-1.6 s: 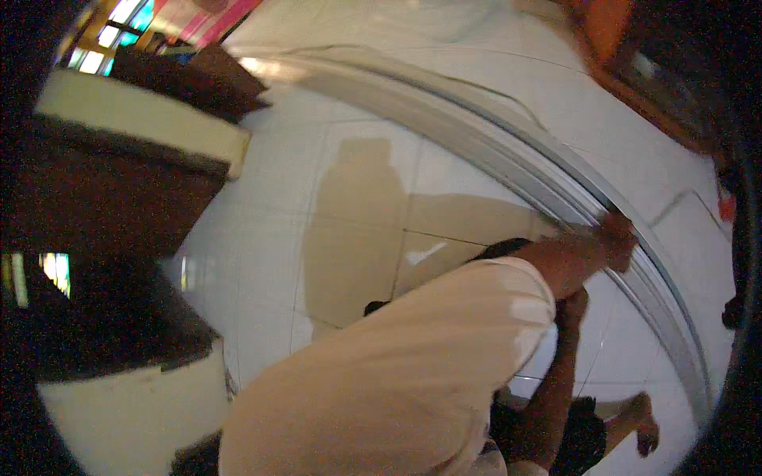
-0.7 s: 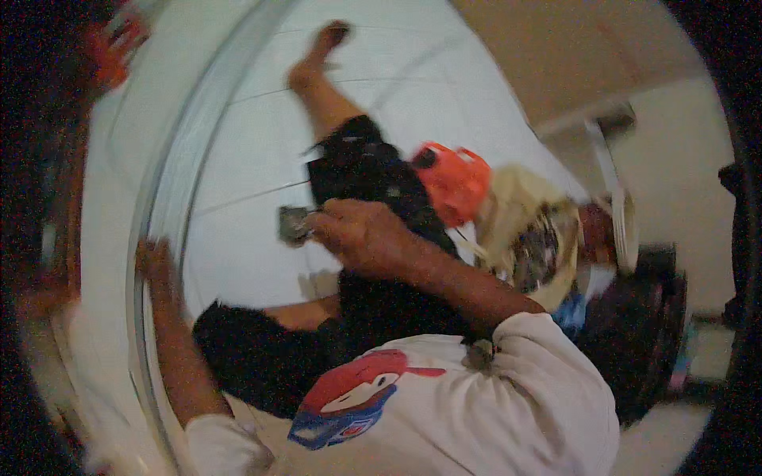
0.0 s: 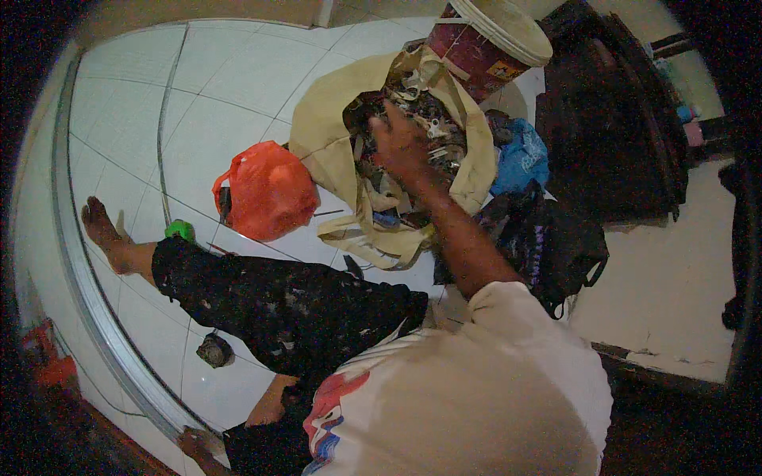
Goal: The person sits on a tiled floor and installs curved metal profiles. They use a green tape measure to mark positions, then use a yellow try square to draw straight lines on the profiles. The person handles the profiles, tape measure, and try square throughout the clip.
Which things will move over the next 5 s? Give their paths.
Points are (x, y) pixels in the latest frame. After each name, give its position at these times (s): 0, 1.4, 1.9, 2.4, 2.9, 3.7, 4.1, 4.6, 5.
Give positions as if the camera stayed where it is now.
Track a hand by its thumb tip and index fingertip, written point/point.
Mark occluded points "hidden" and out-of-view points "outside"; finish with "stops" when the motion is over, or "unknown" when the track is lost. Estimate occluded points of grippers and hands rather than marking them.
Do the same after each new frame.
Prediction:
yellow try square: hidden hidden hidden hidden (489, 254) hidden hidden (166, 379) (183, 401)
long silver metal profile: (149, 393) (141, 379) (139, 377) (142, 377) (145, 377) (174, 374) (178, 376) (190, 388) (198, 399)
black plastic bag: (482, 238) (482, 238) (482, 238) (476, 228) (455, 210) hidden hidden hidden hidden
left hand: (188, 414)/(188, 419) (189, 415)/(184, 417) (184, 415)/(180, 418) (191, 416)/(180, 411) (182, 414)/(178, 410) (180, 388)/(177, 396) (181, 389)/(178, 395) (210, 401)/(182, 408) (220, 413)/(183, 420)
right hand: (376, 121)/(388, 103) (435, 279)/(436, 277) (443, 330)/(448, 317) (457, 261)/(471, 237) (475, 275)/(478, 270) (179, 265)/(168, 255) (182, 263)/(170, 250) (195, 376)/(187, 364) (208, 398)/(204, 391)

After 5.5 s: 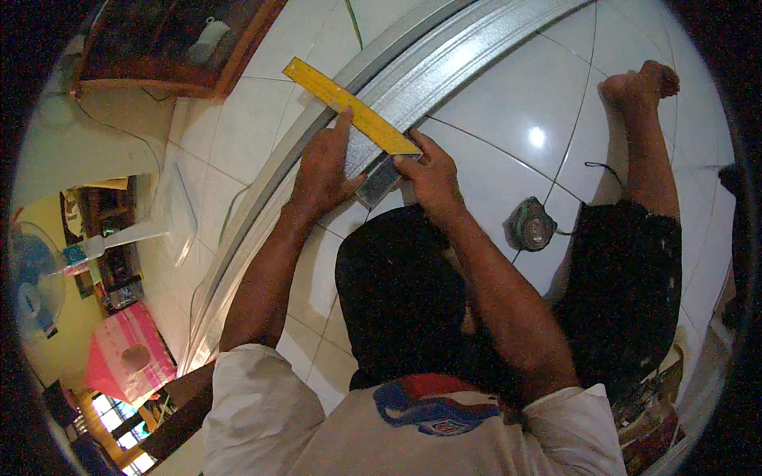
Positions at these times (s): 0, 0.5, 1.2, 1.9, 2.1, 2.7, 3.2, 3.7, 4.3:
left hand: (359, 174)/(347, 109) (355, 182)/(354, 111) (357, 157)/(333, 100) (375, 186)/(373, 123) (379, 188)/(381, 121) stops
right hand: (397, 161)/(409, 134) (395, 162)/(404, 136) (400, 164)/(405, 143) (402, 158)/(411, 139) (401, 155)/(409, 137) (399, 157)/(406, 140) (398, 156)/(406, 140) (401, 158)/(408, 152) (419, 137)/(421, 131)

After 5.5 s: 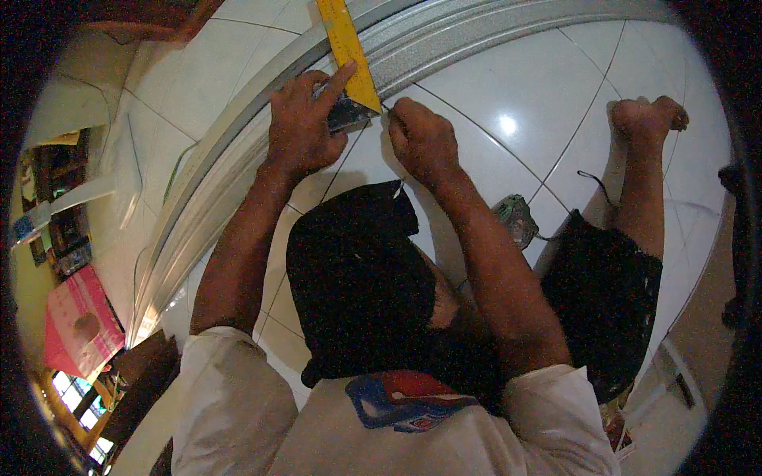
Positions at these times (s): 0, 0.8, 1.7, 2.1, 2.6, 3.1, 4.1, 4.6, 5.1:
yellow try square: (354, 69) (356, 69) (366, 75) (364, 74) (359, 69) (335, 90) (365, 93) stops
long silver metal profile: (363, 77) (370, 72) (386, 91) (382, 80) (388, 93) (375, 119) stops
thin metal marking nail: (386, 108) (461, 77) (500, 93) (495, 78) (478, 108) (421, 132) (436, 154) (442, 143) (440, 144)
left hand: (338, 132)/(357, 68) (345, 138)/(354, 79) (346, 185)/(365, 104) (343, 157)/(360, 93) (349, 180)/(359, 104) (361, 168)/(330, 80) (377, 186)/(351, 81) (378, 176)/(359, 86) (376, 178)/(359, 84)
right hand: (392, 119)/(399, 117) (422, 68)/(415, 80) (454, 79)/(460, 107) (444, 60)/(443, 87) (408, 120)/(418, 129) (392, 180)/(409, 169) (402, 183)/(413, 184) (404, 167)/(412, 170) (401, 166)/(406, 164)

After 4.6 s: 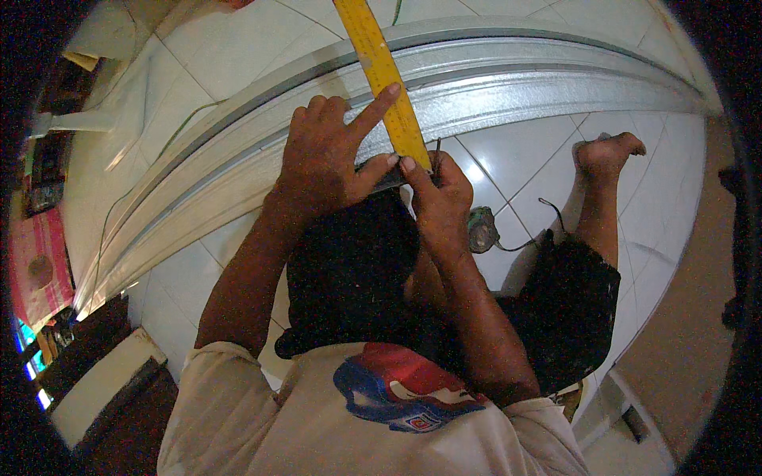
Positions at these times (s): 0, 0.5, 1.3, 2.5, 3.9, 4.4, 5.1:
yellow try square: (392, 95) (392, 97) (392, 95) (391, 96) (389, 87) (384, 78) (383, 77)
long silver metal profile: (395, 121) (395, 121) (395, 121) (407, 110) (394, 103) stops
thin metal marking nail: (437, 149) (436, 149) (430, 144) (449, 123) (424, 112) (408, 93) (405, 84)
left hand: (387, 161)/(396, 92) (386, 161)/(400, 90) (385, 156)/(395, 89) (387, 146)/(390, 90) (388, 179)/(397, 85) (391, 174)/(395, 85) (390, 169)/(393, 84)
right hand: (407, 160)/(409, 166) (405, 158)/(406, 160) (440, 169)/(438, 152) (456, 145)/(460, 136) (431, 130)/(435, 118) (411, 118)/(418, 115) (407, 96)/(417, 95)

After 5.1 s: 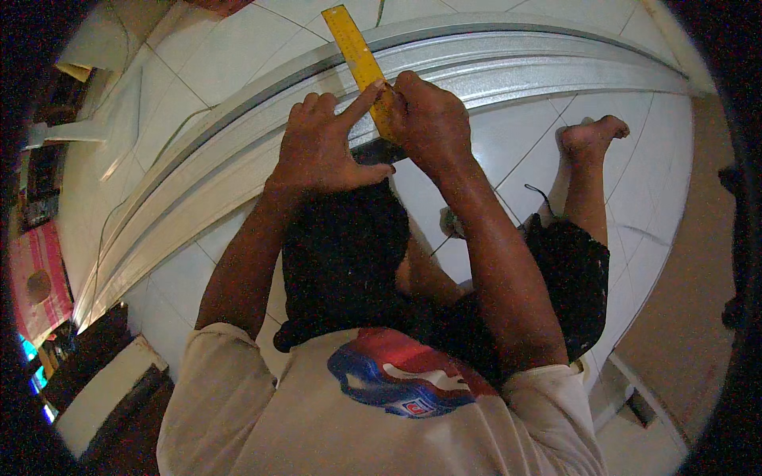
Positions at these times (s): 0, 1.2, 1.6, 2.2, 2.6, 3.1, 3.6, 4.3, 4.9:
yellow try square: (369, 81) (374, 94) (373, 86) (342, 67) (349, 82) (360, 80) (353, 85) (328, 85) (331, 81)
long silver metal profile: (379, 102) (379, 102) (379, 102) (373, 86) (375, 102) (378, 101) (383, 107) (377, 104) (378, 103)
left hand: (381, 170)/(379, 87) (374, 145)/(351, 63) (381, 150)/(356, 92) (379, 122)/(361, 105) (382, 131)/(361, 122) (384, 125)/(367, 116) (384, 127)/(367, 117) (377, 140)/(366, 123) (377, 141)/(364, 122)
right hand: (393, 98)/(402, 97) (393, 152)/(384, 156) (396, 150)/(387, 146) (375, 136)/(366, 133) (379, 146)/(370, 141) (385, 143)/(375, 140) (385, 147)/(379, 144) (381, 151)/(375, 145) (385, 154)/(381, 146)

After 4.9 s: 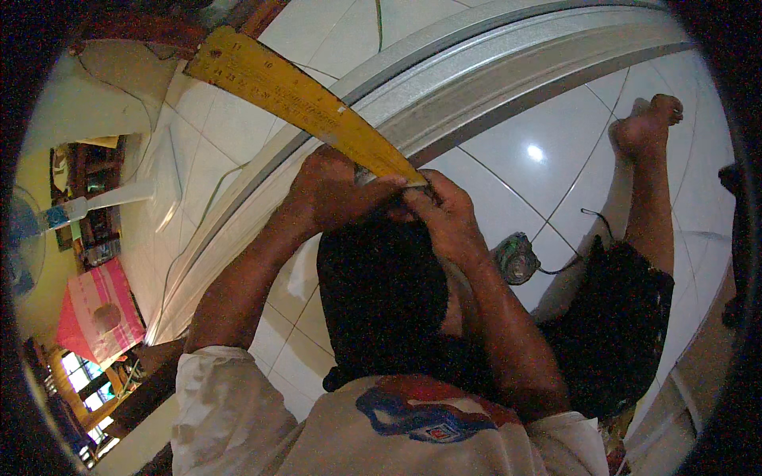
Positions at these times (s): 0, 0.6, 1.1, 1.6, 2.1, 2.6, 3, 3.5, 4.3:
yellow try square: (333, 121) (351, 112) (356, 113) (351, 105) (414, 81) (413, 79) (416, 83) (421, 92) (431, 88)
long silver metal profile: (391, 138) (395, 135) (397, 137) (392, 135) (410, 159) (404, 154) (399, 151) (390, 152) (375, 141)
thin metal marking nail: hidden (419, 164) (431, 166) (410, 150) (485, 141) (473, 133) (477, 141) hidden hidden
left hand: (396, 186)/(382, 160) (394, 170)/(377, 148) (395, 165)/(380, 150) (400, 170)/(389, 151) (433, 164)/(405, 156) (442, 171)/(406, 158) (436, 162)/(393, 155) (445, 158)/(401, 159) (368, 166)/(353, 149)
right hand: (412, 191)/(408, 180) (430, 180)/(432, 171) (440, 194)/(445, 187) (419, 178)/(422, 171) (487, 166)/(488, 156) (475, 159)/(477, 149) (482, 157)/(475, 140) (442, 166)/(439, 161) (481, 156)/(469, 153)

